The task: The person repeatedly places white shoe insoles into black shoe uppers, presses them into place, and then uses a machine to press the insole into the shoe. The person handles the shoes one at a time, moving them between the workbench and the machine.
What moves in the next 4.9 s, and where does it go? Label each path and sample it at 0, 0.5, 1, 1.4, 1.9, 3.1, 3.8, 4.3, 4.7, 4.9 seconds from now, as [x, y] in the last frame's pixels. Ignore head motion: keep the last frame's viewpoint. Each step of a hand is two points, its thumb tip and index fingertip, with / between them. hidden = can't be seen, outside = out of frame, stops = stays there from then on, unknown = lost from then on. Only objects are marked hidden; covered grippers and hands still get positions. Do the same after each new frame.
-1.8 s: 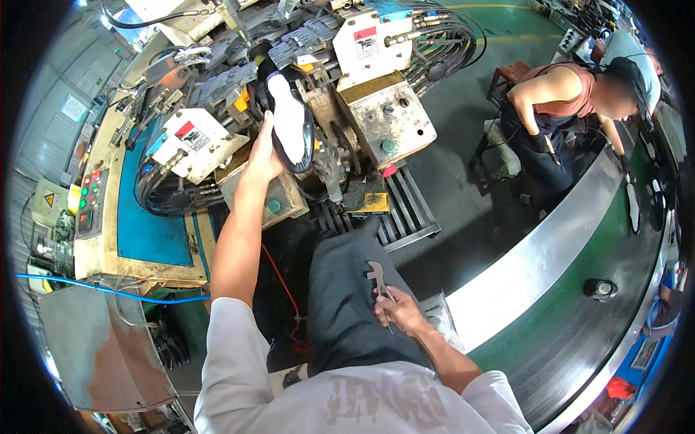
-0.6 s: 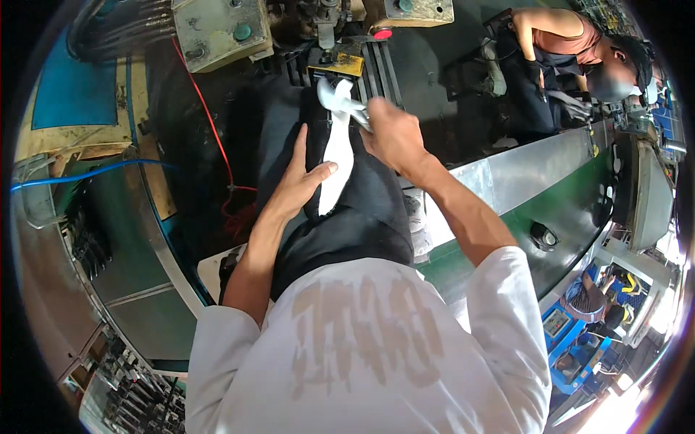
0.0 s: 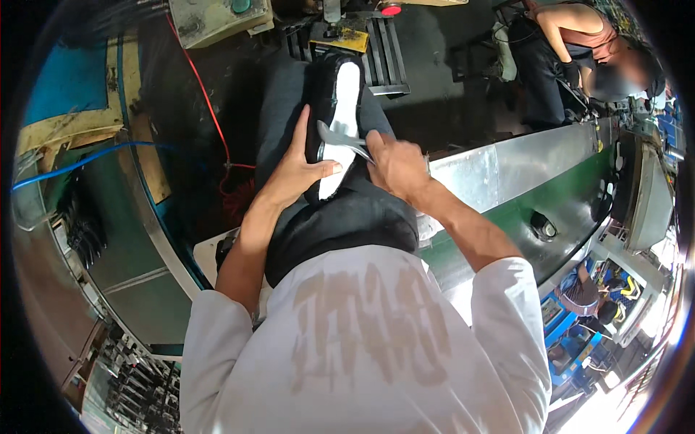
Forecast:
black shoe with white insole: [335, 128] [327, 130] [283, 118] [133, 216] [98, 228] hidden hidden hidden hidden hidden
metal lasting pliers: [351, 143] [415, 124] [399, 139] [404, 130] [413, 107] hidden hidden [444, 194] stops
left hand: [340, 168]/[311, 111] [324, 164]/[306, 115] [305, 176]/[247, 130] [152, 226]/[119, 224] [116, 232]/[100, 211] [325, 248]/[322, 221] [387, 164]/[389, 157] [383, 167]/[389, 165] [372, 161]/[381, 163] [363, 161]/[373, 163]
right hand: [372, 162]/[378, 149] [389, 153]/[397, 144] [397, 165]/[398, 156] [405, 157]/[406, 148] [414, 138]/[417, 136] [455, 158]/[464, 149] [439, 109]/[437, 102] [405, 297]/[408, 294] [422, 274]/[423, 280] [473, 252]/[469, 260]

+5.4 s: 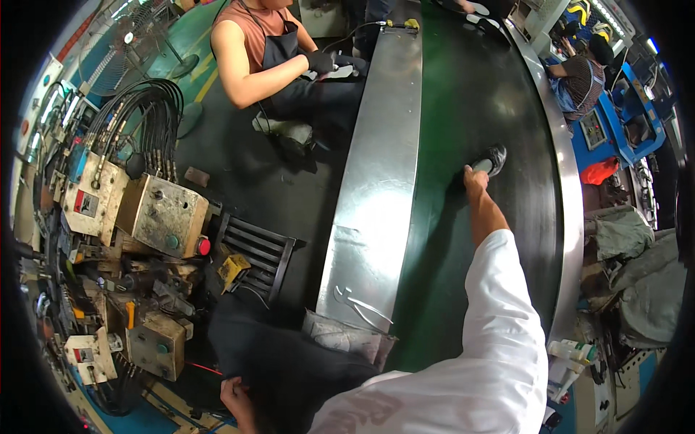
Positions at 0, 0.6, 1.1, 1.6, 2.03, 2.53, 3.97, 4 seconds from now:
black shoe with white insole: [489, 163] [455, 251] [276, 353] [229, 406] [226, 411] [235, 415] [236, 396] [235, 399]
left hand: [235, 384]/[240, 380] [245, 363]/[248, 357] [258, 322]/[283, 310] [209, 381]/[196, 371] [202, 382]/[189, 371] [205, 380]/[204, 378] [210, 369]/[198, 353] [207, 369]/[195, 354]
right hand: [465, 164]/[481, 177] [439, 275]/[468, 268] [339, 330]/[305, 319] [250, 400]/[239, 363] [209, 376]/[196, 365] [210, 376]/[206, 367] [225, 376]/[210, 343] [223, 378]/[206, 345]

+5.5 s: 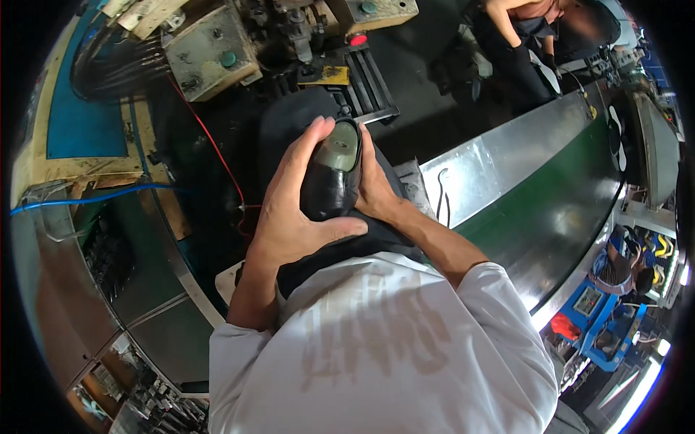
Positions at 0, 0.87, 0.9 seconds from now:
black shoe with white insole: [332, 171] [300, 181] [300, 184]
left hand: [365, 226]/[320, 121] [255, 127]/[263, 115] [253, 132]/[260, 121]
right hand: [335, 183]/[363, 123] [300, 195]/[309, 172] [297, 197]/[306, 176]

